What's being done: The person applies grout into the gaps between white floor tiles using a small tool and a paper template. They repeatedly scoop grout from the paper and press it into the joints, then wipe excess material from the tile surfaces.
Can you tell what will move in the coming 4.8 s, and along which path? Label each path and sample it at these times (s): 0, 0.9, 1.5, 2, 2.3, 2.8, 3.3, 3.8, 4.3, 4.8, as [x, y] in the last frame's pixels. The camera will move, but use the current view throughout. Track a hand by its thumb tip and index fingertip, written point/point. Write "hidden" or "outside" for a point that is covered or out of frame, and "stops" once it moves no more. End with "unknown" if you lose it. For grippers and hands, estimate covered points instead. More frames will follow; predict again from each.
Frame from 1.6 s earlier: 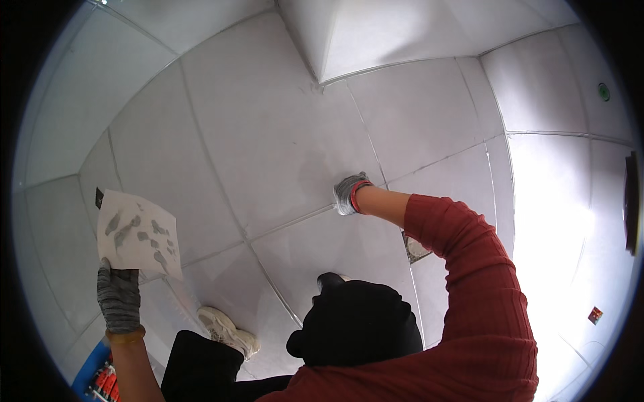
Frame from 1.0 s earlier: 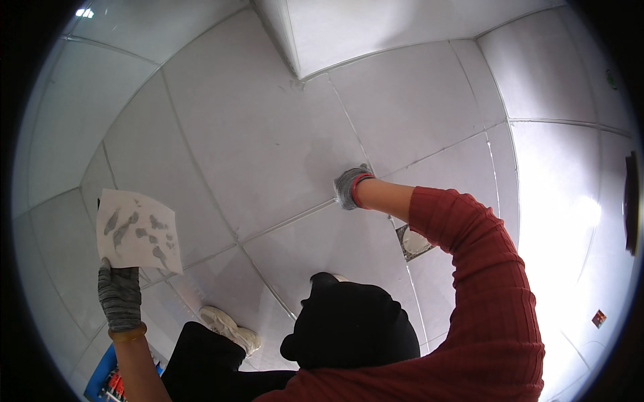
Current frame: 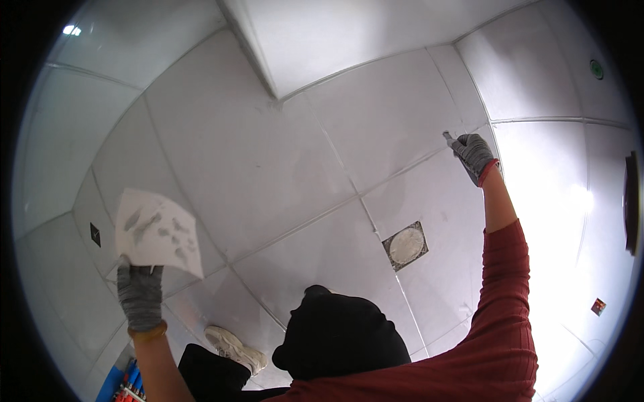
white paper sheet with grout smears: [158, 231] [213, 217] [187, 223] [142, 225] [71, 171] [78, 188] [92, 184] [97, 182] [95, 184] [91, 185]
small metal grout tool: [458, 149] [246, 254] [227, 250] [175, 249] [143, 262] [255, 269] [252, 266] [252, 269] [257, 267] [251, 269]
left hand: [123, 256]/[134, 239] [203, 249]/[208, 231] [188, 249]/[191, 236] [134, 256]/[141, 223] [55, 188]/[56, 174] [65, 211]/[71, 191] [76, 204]/[84, 187] stops
right hand: [449, 141]/[457, 151] [228, 235]/[241, 255] [223, 256]/[241, 259] [181, 264]/[181, 258] [141, 275]/[167, 268] [259, 257]/[255, 259] [260, 251]/[254, 255] [259, 253]/[254, 254] [263, 250]/[259, 254] [257, 253]/[251, 257]

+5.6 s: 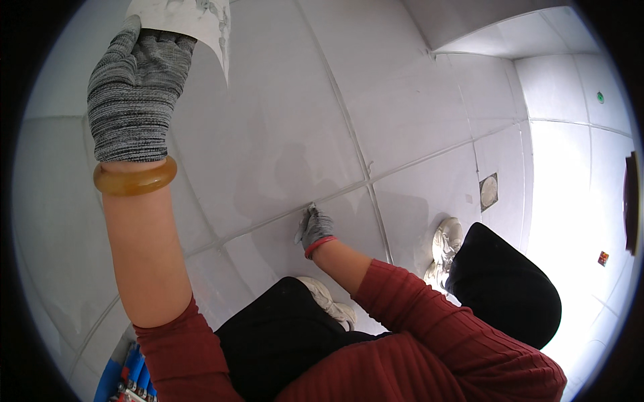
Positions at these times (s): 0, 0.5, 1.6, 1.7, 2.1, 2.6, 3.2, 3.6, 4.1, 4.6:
white paper sheet with grout smears: [186, 16] [144, 50] [272, 98] [270, 97] [246, 77] [258, 76] [296, 122] [303, 133] [287, 140] [290, 139]
small metal grout tool: [304, 222] [266, 261] [265, 184] [270, 189] [268, 177] [528, 166] [472, 155] stops
left hand: [136, 26]/[147, 18] [96, 73]/[114, 59] [216, 121]/[238, 114] [218, 121]/[236, 114] [202, 110]/[218, 97] [190, 100]/[215, 72] [190, 95]/[245, 91] [240, 125]/[249, 123] [223, 137]/[227, 139] [231, 146]/[233, 137]
right hand: [314, 203]/[306, 208] [250, 248]/[252, 258] [254, 150]/[252, 181] [255, 153]/[251, 179] [274, 185]/[296, 199] [523, 160]/[521, 171] [470, 147]/[470, 155] [470, 146]/[470, 155] [472, 145]/[473, 155] [469, 144]/[469, 150]

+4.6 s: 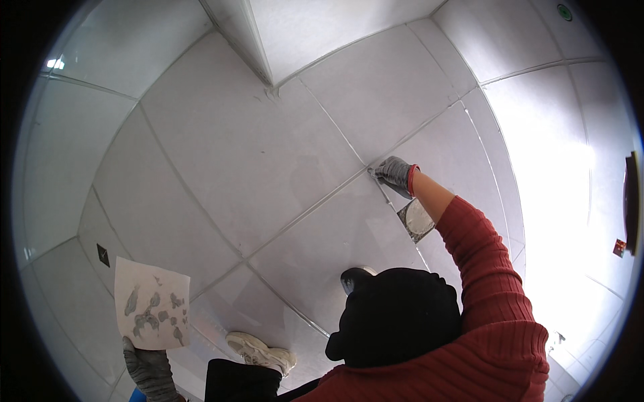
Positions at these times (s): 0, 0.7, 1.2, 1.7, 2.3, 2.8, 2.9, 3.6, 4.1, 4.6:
white paper sheet with grout smears: [152, 305] [151, 305] [151, 303] [152, 300] [158, 296] [212, 261] [217, 268] [230, 271] [254, 264] [260, 275]
small metal grout tool: [383, 181] [386, 182] [400, 205] [410, 219] [424, 230] [321, 204] [285, 217] [268, 224] [283, 227] [298, 245]
left hand: [123, 337]/[130, 317] [124, 338]/[132, 317] [124, 339]/[131, 315] [123, 339]/[132, 315] [127, 328]/[143, 299] [167, 280]/[188, 255] [168, 282]/[189, 259] [191, 292]/[220, 258] [213, 277]/[231, 243] [222, 277]/[258, 247]
right hand: [372, 174]/[379, 178] [378, 178]/[383, 179] [395, 205]/[395, 204] [399, 213]/[407, 217] [414, 228]/[416, 228] [309, 201]/[322, 207] [276, 218]/[288, 221] [241, 223]/[261, 225] [272, 234]/[276, 215] [295, 254]/[304, 238]

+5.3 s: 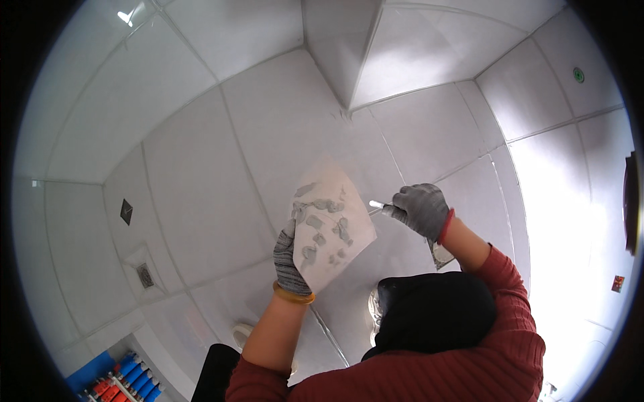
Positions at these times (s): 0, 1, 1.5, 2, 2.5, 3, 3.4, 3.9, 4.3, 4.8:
white paper sheet with grout smears: [328, 223] [283, 241] [281, 240] [281, 237] [279, 236] [283, 235] [282, 231] [280, 234] [294, 236] [286, 242]
small metal grout tool: [390, 209] [383, 123] [383, 122] [385, 121] [398, 142] [413, 176] [359, 167] [304, 203] [314, 201] [319, 180]
left hand: [295, 222]/[322, 207] [250, 247]/[266, 228] [250, 248]/[266, 229] [249, 246]/[265, 225] [247, 244]/[262, 223] [246, 240]/[269, 217] [247, 230]/[269, 210] [247, 239]/[276, 213] [253, 239]/[281, 217] [248, 238]/[276, 216]
right hand: [388, 211]/[399, 208] [374, 114]/[378, 122] [373, 113]/[377, 119] [374, 114]/[378, 120] [386, 139]/[394, 148] [403, 177]/[413, 182] [347, 165]/[364, 175] [300, 207]/[319, 205] [310, 204]/[330, 202] [322, 183]/[332, 177]

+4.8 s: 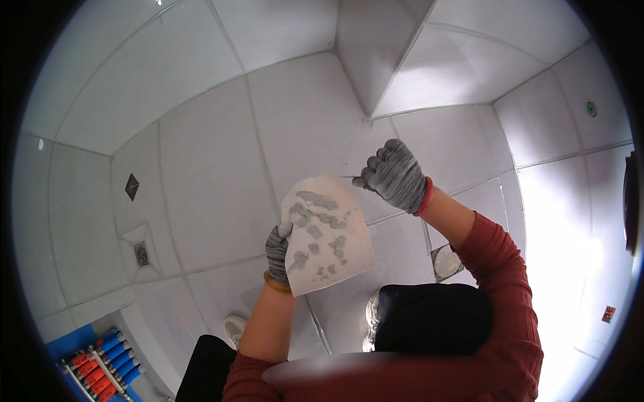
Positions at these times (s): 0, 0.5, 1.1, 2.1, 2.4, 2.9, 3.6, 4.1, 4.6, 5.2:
white paper sheet with grout smears: [324, 234] [306, 223] [296, 226] [293, 223] [291, 222] [290, 223] [285, 227] [285, 232] [321, 229] [343, 203]
small metal grout tool: [360, 179] [397, 179] [419, 188] [420, 185] [420, 184] [418, 175] [412, 152] [396, 121] [432, 169] [369, 243]
left hand: [288, 227]/[316, 208] [258, 223]/[289, 203] [255, 226]/[276, 206] [252, 226]/[274, 203] [250, 225]/[271, 202] [250, 225]/[270, 203] [249, 228]/[264, 209] [249, 233]/[267, 215] [280, 218]/[308, 203] [310, 210]/[330, 194]
right hand: [363, 183]/[372, 178] [398, 181]/[402, 177] [427, 201]/[427, 192] [427, 201]/[426, 193] [427, 199]/[425, 191] [427, 187]/[424, 182] [422, 164]/[420, 162] [401, 124]/[400, 120] [424, 162]/[428, 174] [367, 240]/[367, 259]

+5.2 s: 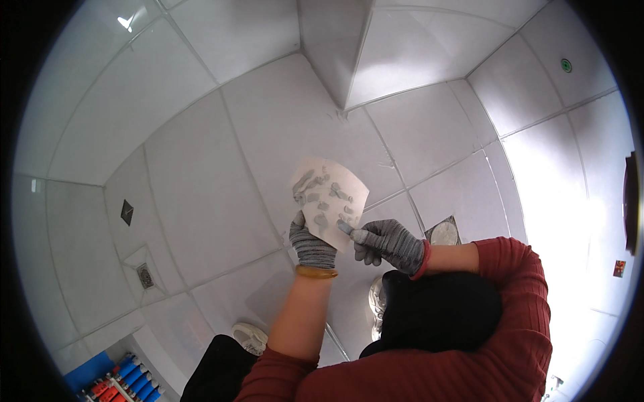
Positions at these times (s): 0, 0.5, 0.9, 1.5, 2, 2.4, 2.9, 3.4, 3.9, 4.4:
white paper sheet with grout smears: [329, 200] [330, 195] [321, 183] [326, 177] [268, 149] [292, 150] [297, 170] [292, 127] [403, 58] [468, 95]
small metal grout tool: [357, 234] [357, 267] [383, 253] [368, 274] [450, 235] [480, 244] [477, 194] [466, 178] [464, 182] [483, 181]
left hand: [299, 211]/[316, 193] [297, 197]/[313, 182] [295, 185]/[309, 169] [300, 178]/[316, 162] [240, 154]/[254, 135] [272, 148]/[283, 136] [268, 162]/[286, 146] [262, 105]/[274, 112] [384, 12]/[381, 36] [464, 79]/[469, 90]
right hand: [355, 232]/[358, 250] [355, 260]/[363, 274] [380, 260]/[392, 252] [368, 276]/[379, 272] [444, 238]/[453, 244] [477, 244]/[477, 252] [474, 192]/[477, 206] [465, 176]/[467, 184] [464, 182]/[464, 183] [483, 179]/[488, 188]

